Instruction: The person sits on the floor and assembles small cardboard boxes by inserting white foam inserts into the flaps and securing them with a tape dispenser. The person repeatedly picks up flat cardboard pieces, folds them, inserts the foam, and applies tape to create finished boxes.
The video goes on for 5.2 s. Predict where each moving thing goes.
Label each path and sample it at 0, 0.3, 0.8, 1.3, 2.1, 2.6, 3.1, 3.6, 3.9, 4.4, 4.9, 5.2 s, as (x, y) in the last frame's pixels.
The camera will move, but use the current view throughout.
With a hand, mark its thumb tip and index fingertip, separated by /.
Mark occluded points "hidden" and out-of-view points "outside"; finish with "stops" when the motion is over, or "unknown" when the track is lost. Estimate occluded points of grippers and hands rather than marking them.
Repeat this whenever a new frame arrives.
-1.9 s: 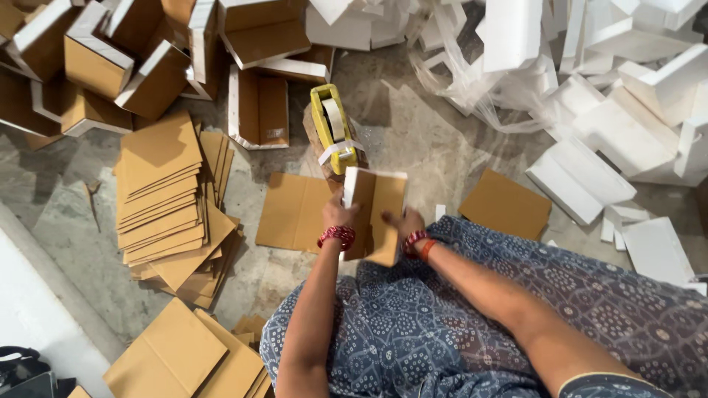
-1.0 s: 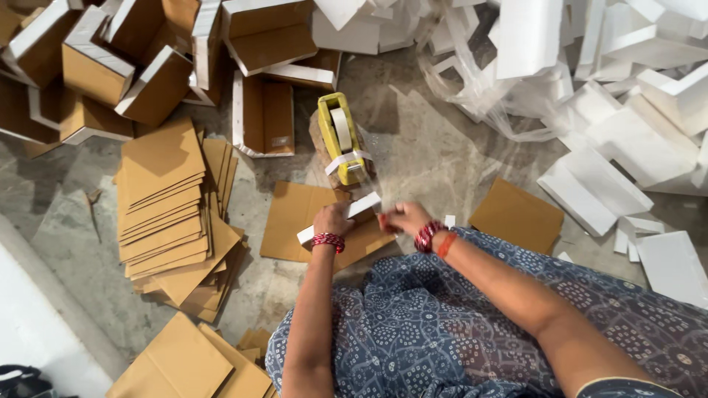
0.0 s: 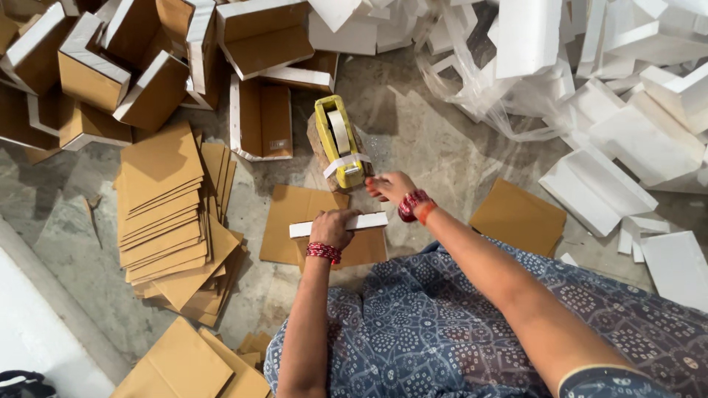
cardboard-covered foam corner piece: (354, 235) (356, 238) (381, 246) (390, 238) (378, 217) (393, 206) (405, 198) (404, 205) (402, 208) (394, 220) stops
left hand: (351, 229)/(360, 214) (354, 230)/(360, 217) (385, 242)/(397, 231) (389, 236)/(394, 225) (354, 222)/(343, 207) (365, 212)/(358, 195) (370, 209)/(367, 188) (365, 215)/(366, 193) (373, 216)/(364, 197) (366, 220)/(362, 201) (369, 225)/(364, 206) (373, 225)/(365, 209)
right hand: (369, 182)/(371, 188) (356, 190)/(363, 194) (392, 227)/(402, 227) (410, 240)/(400, 214) (373, 177)/(369, 154) (367, 193)/(374, 195) (383, 214)/(384, 217) (375, 215)/(376, 219) (377, 216)/(380, 220) (361, 179)/(371, 182) (353, 177)/(357, 183) (351, 177)/(352, 181)

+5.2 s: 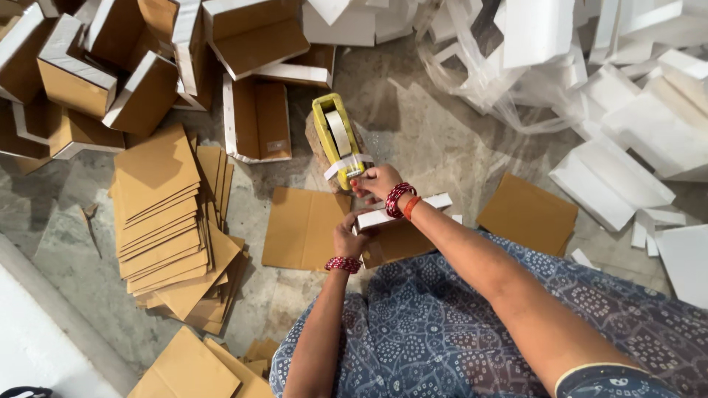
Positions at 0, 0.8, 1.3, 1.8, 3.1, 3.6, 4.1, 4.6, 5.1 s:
cardboard-covered foam corner piece: (398, 230) (401, 241) (402, 239) (401, 250) hidden hidden hidden hidden hidden
creased brown cardboard sheet: (304, 228) (304, 228) (304, 228) (304, 228) (332, 240) (337, 228) (350, 217) (344, 225) (364, 201)
white L-shaped foam insert: (611, 182) (611, 182) (611, 182) (611, 182) (574, 173) (385, 238) (361, 253) (356, 253) (364, 225)
left hand: (376, 230)/(368, 214) (380, 240)/(369, 225) (379, 239)/(370, 219) (379, 258)/(369, 241) (320, 264)/(303, 263) (312, 239)/(305, 215) (320, 221)/(330, 202) (342, 227)/(345, 219) (343, 226)/(342, 210)
right hand: (353, 181)/(354, 186) (358, 205)/(370, 200) (374, 219)/(382, 214) (403, 239)/(398, 230) (596, 174)/(609, 150) (405, 218)/(391, 219) (381, 239)/(367, 238) (365, 222)/(349, 206) (447, 202)/(449, 174)

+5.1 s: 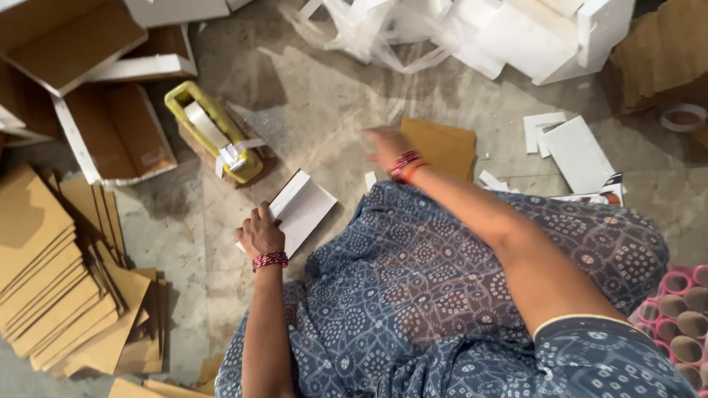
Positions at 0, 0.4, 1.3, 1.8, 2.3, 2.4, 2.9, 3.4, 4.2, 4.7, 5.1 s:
white L-shaped foam insert: (297, 212) (298, 210) (290, 198) (285, 206) (281, 205) (277, 205) (263, 214) (264, 214) (269, 209) (267, 212) (277, 216)
small brown cardboard sheet: (439, 149) (432, 155) (299, 229) (297, 225) (297, 224) (295, 221) (276, 232) (277, 234) (284, 225) (282, 225) (292, 231)
right hand: (368, 164)/(361, 136) (423, 178)/(427, 135) (297, 216)/(295, 210) (309, 182)/(307, 170) (309, 185)/(287, 164) (304, 187)/(280, 178) (271, 164)/(269, 162) (283, 188)/(288, 187) (304, 191)/(306, 183) (266, 180)/(271, 179) (290, 190)/(296, 188)

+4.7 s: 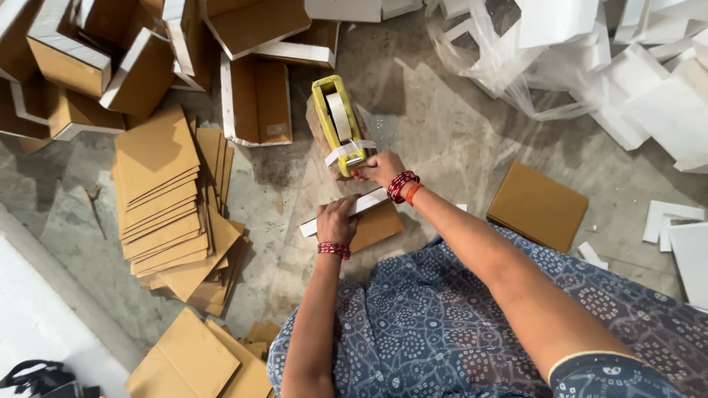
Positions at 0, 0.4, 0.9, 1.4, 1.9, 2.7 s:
white L-shaped foam insert: (354, 207) (357, 213) (357, 203) (384, 198) (399, 193) (406, 198)
small brown cardboard sheet: (373, 224) (372, 232) (375, 224) (392, 222) (393, 223) (419, 218)
left hand: (360, 218)/(357, 198) (363, 219)/(364, 202) (362, 213)/(363, 195) (360, 214)/(350, 197) (372, 209)/(365, 192) (374, 212)/(372, 195)
right hand: (359, 176)/(362, 177) (373, 191)/(378, 191) (378, 200)/(378, 191) (367, 169)/(368, 148) (373, 205)/(375, 207) (380, 220)/(376, 219)

